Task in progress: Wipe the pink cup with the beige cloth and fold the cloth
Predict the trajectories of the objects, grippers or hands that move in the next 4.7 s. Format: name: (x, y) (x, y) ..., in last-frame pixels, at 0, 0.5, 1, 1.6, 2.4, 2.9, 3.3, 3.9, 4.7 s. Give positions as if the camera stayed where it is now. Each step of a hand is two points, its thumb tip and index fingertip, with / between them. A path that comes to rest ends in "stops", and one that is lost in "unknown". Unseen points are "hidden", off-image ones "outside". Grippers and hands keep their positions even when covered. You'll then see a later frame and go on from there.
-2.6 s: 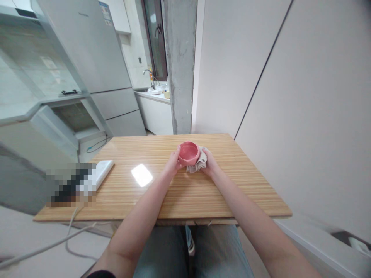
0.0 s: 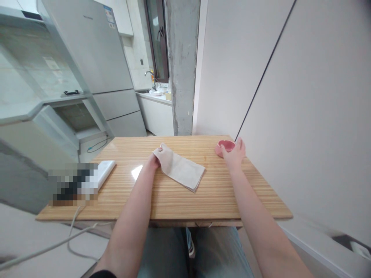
pink cup: (225, 148) (226, 149) (226, 149) (226, 149) (226, 149) (226, 149) (226, 149) (226, 149) (193, 146)
beige cloth: (180, 168) (182, 166) (181, 163) (183, 165) (238, 175) (245, 176) stops
right hand: (220, 147)/(232, 140) (203, 161)/(203, 161) (201, 162)/(202, 152) (201, 158)/(198, 151) (233, 180)/(230, 167) (188, 160)/(183, 152) (186, 161)/(180, 160) (201, 153)/(200, 145) (193, 156)/(192, 156)

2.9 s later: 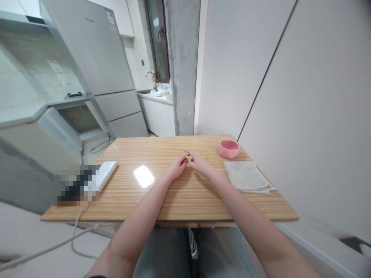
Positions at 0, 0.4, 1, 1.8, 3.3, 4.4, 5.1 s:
pink cup: (229, 149) (229, 149) (229, 149) (195, 147) (133, 153) stops
beige cloth: (247, 176) (247, 176) (247, 176) (247, 176) (247, 176) (130, 177) (124, 178)
left hand: (187, 161)/(189, 163) (186, 162)/(190, 163) (188, 161)/(189, 165) (188, 162)/(191, 152) (143, 156)/(139, 151) (121, 176)/(121, 164) (196, 158)/(197, 159)
right hand: (191, 161)/(185, 153) (188, 162)/(182, 160) (203, 153)/(202, 145) (195, 156)/(195, 156) (213, 161)/(215, 156) (198, 157)/(197, 151) (200, 148)/(199, 149)

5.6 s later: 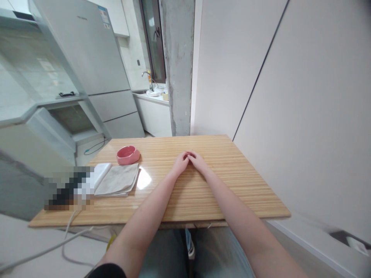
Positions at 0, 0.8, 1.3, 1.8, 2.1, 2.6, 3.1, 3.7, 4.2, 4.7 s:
pink cup: (128, 155) (128, 155) (128, 155) (128, 154) (136, 149) (184, 151) (185, 154) stops
beige cloth: (118, 180) (118, 180) (118, 180) (118, 180) (118, 180) (118, 180) (118, 180) (131, 179) (169, 178) (207, 138)
left hand: (188, 158)/(192, 157) (188, 159)/(193, 158) (188, 158)/(193, 157) (137, 152)/(134, 150) (146, 150)/(143, 149) (191, 159)/(190, 158) (191, 163)/(192, 159) (129, 172)/(131, 169) (175, 169)/(172, 162) (176, 147)/(173, 147)
right hand: (187, 156)/(184, 153) (187, 157)/(184, 154) (187, 157)/(184, 153) (188, 154)/(187, 151) (196, 147)/(191, 150) (192, 150)/(191, 146) (192, 153)/(189, 150) (192, 153)/(191, 149) (196, 144)/(201, 136) (201, 144)/(199, 139)

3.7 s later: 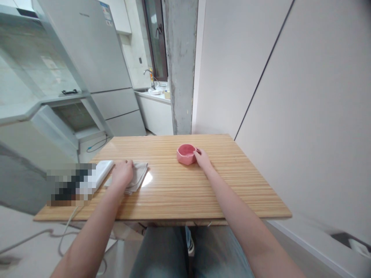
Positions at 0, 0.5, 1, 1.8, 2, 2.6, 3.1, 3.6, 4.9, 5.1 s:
pink cup: (187, 154) (187, 154) (187, 154) (182, 148) (176, 147) (179, 146) stops
beige cloth: (132, 177) (170, 176) (209, 137) (188, 152) (185, 152) (187, 152) (189, 152) (187, 153) (190, 152) (186, 154)
left hand: (130, 170)/(133, 167) (176, 168)/(173, 161) (177, 146)/(175, 145) (179, 148)/(176, 145) (176, 148)/(172, 143) (178, 148)/(175, 146) (183, 150)/(173, 143) (180, 150)/(171, 144) (184, 149)/(173, 142) (179, 146)/(172, 142)
right hand: (194, 151)/(192, 148) (197, 143)/(202, 135) (203, 143)/(201, 138) (182, 159)/(180, 158) (182, 159)/(178, 157) (182, 158)/(181, 157) (184, 159)/(181, 156) (184, 160)/(183, 161) stops

